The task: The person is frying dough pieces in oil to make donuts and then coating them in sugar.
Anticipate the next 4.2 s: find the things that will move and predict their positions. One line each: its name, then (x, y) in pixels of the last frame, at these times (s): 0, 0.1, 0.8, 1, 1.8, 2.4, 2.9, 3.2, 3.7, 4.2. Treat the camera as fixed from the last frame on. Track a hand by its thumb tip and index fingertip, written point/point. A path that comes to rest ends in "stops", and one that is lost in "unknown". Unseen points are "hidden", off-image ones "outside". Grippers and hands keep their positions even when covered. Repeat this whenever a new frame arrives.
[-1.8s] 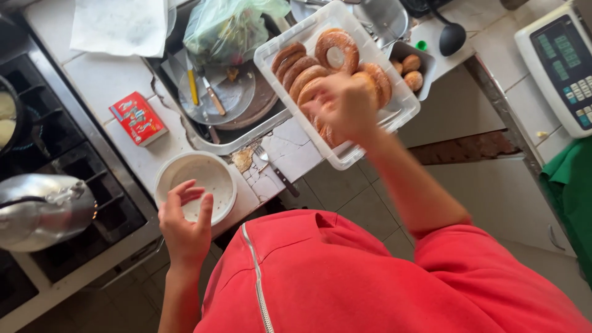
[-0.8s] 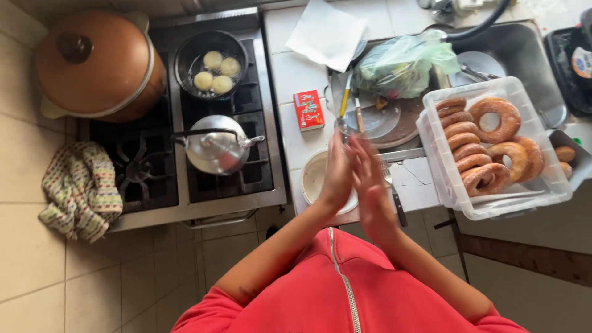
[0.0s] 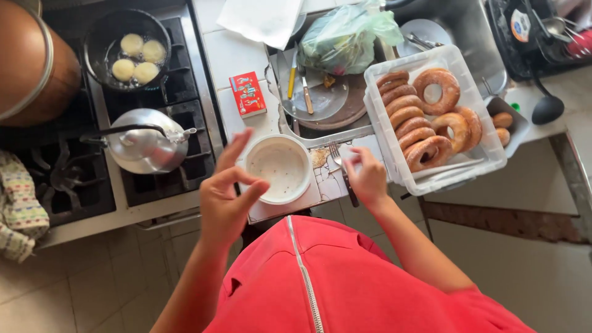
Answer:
metal fork with dark handle: (344, 174) (343, 170) (146, 33) (105, 14) outside outside (157, 4) outside outside (145, 19)
small round dough piece: (131, 44) (131, 44) (131, 44) (131, 44) (59, 14) outside stops
small round dough piece: (154, 51) (154, 51) (154, 51) (154, 51) (154, 51) (133, 18) (92, 21) (92, 21) (9, 13) outside
left hand: (263, 183)/(260, 184) (239, 181)/(238, 196) (91, 193)/(78, 184) (53, 196)/(51, 192) (13, 193)/(21, 187) (10, 193)/(17, 188) (12, 195)/(19, 189) (21, 197)/(25, 192) (23, 202)/(29, 196) (21, 202)/(27, 197)
right hand: (342, 165)/(349, 154) (346, 184)/(359, 176) (176, 14)/(177, 24) outside/(126, 8) outside outside outside outside outside outside/(164, 10)

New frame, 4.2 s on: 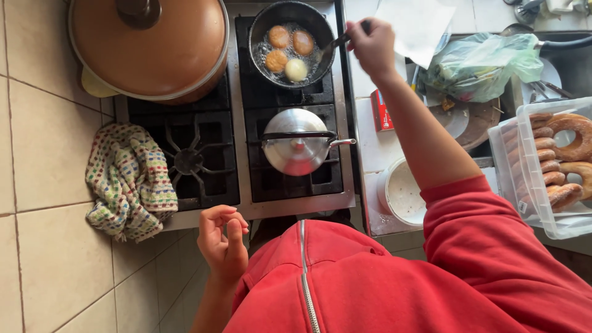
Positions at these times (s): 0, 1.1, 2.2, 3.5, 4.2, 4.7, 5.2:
metal fork with dark handle: (338, 42) (307, 40) (337, 48) (447, 72) (509, 203) (523, 201) (561, 195)
small round dough piece: (296, 69) (262, 54) (287, 52) stops
left hand: (235, 218)/(233, 211) (232, 225)/(230, 219) (273, 250)/(275, 246) (354, 229)/(339, 220) (411, 203)/(408, 194) (382, 188)/(402, 180) (410, 224)/(419, 163)
right hand: (350, 21)/(350, 34) (310, 22)/(312, 32) (357, 40)/(354, 45) (409, 74)/(407, 75) (498, 217)/(494, 221) (500, 174)/(498, 171) (368, 169)/(383, 115)

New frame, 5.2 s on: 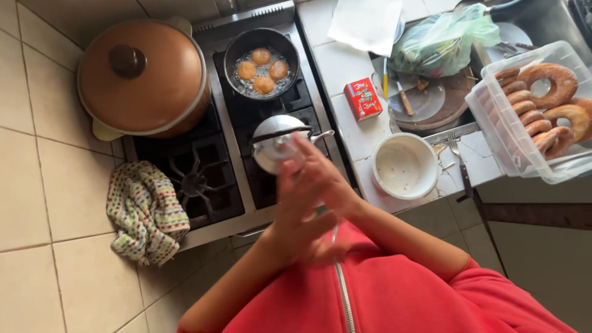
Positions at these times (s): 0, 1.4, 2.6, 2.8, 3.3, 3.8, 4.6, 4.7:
left hand: (353, 227)/(333, 172) (316, 136)/(309, 87) (277, 162)/(301, 109) (212, 157)/(263, 98) (162, 145)/(248, 91) (281, 194)/(298, 183) (294, 241)/(318, 185) (301, 225)/(314, 170)
right hand: (303, 184)/(307, 127) (330, 112)/(337, 65) (320, 211)/(341, 169) (290, 181)/(296, 144) (361, 149)/(351, 173) (321, 174)/(324, 151) (281, 193)/(276, 154) (282, 166)/(286, 121)

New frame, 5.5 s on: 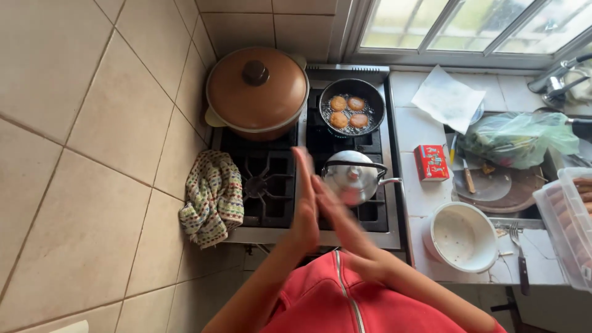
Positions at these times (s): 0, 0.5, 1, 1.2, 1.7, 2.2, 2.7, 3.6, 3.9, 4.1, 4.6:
left hand: (341, 225)/(316, 161) (356, 242)/(345, 190) (370, 251)/(369, 190) (338, 258)/(345, 176) (348, 224)/(354, 189) (238, 209)/(227, 213) (240, 214)/(231, 214) (235, 207)/(230, 207) (235, 206)/(226, 208) (237, 210)/(225, 207) (228, 208)/(226, 205)
right hand: (349, 245)/(328, 198) (331, 237)/(329, 196) (376, 234)/(366, 204) (342, 258)/(352, 204) (393, 269)/(401, 202) (386, 253)/(408, 267) (368, 254)/(387, 271) (363, 278)/(388, 270) (370, 296)/(396, 274) (369, 298)/(398, 270) (374, 290)/(398, 266)

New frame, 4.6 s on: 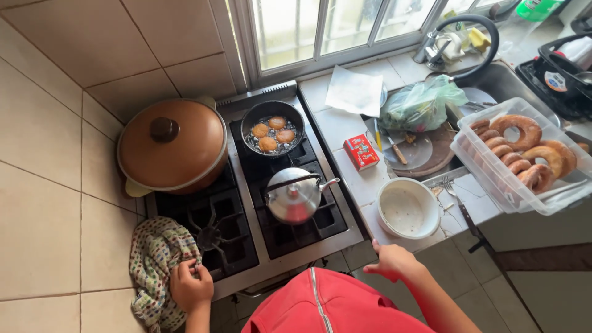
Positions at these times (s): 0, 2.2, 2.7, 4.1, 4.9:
left hand: (198, 264)/(194, 262) (171, 286)/(174, 288) (163, 299)/(167, 295) (178, 290)/(180, 289) (172, 290)/(174, 292)
right hand: (366, 273)/(378, 239) (359, 293)/(373, 259) (465, 211)/(462, 212) (349, 251)/(362, 265) (351, 250)/(365, 265)

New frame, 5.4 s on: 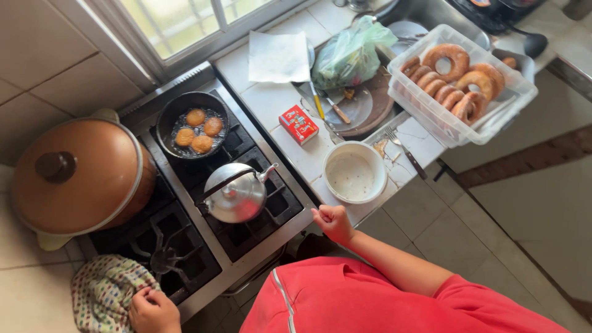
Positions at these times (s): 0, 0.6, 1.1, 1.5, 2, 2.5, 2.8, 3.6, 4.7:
left hand: (149, 293)/(149, 294) (280, 255)/(247, 234) unknown
right hand: (312, 212)/(331, 220) (250, 276)/(229, 262) (216, 313)/(208, 320) outside outside unknown

